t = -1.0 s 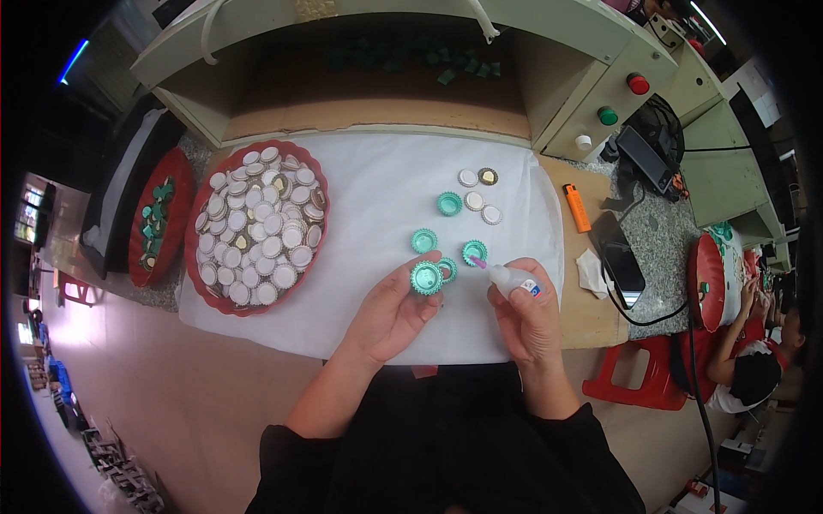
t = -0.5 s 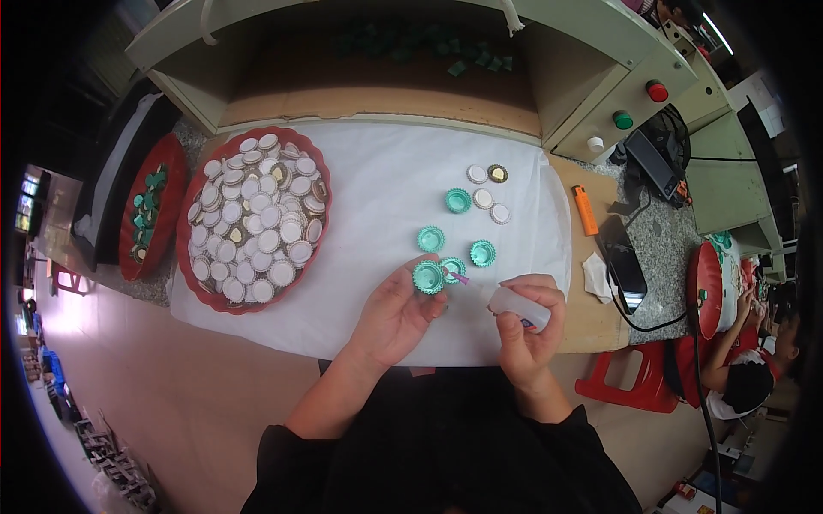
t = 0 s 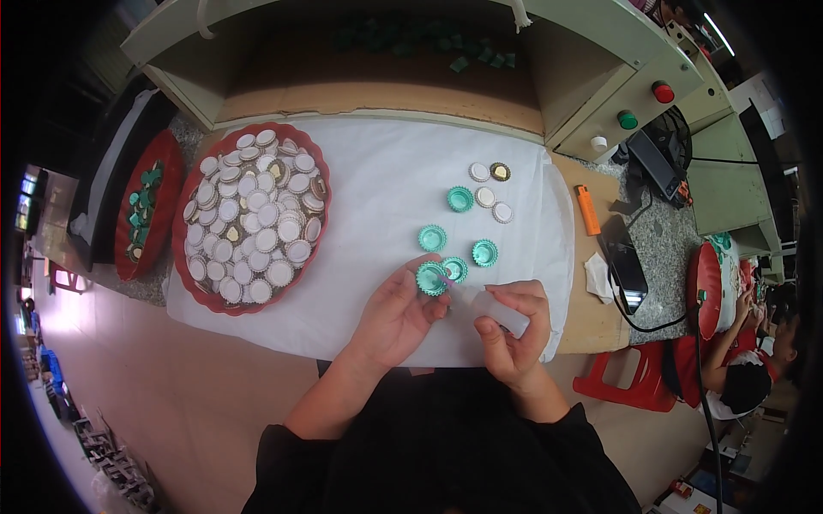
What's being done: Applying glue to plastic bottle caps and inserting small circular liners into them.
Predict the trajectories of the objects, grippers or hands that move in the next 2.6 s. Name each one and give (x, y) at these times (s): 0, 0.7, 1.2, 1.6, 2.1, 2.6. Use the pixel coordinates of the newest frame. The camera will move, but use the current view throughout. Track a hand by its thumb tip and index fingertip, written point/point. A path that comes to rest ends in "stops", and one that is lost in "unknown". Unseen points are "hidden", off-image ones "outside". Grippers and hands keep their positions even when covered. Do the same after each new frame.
small glue bottle with purple nozzle: (495, 310) (490, 307) (497, 307) (508, 309) (509, 301) (500, 297)
right hand: (475, 323)/(500, 296) (472, 318)/(499, 293) (479, 315)/(508, 293) (488, 316)/(511, 293) (495, 306)/(511, 287) (484, 301)/(500, 279)

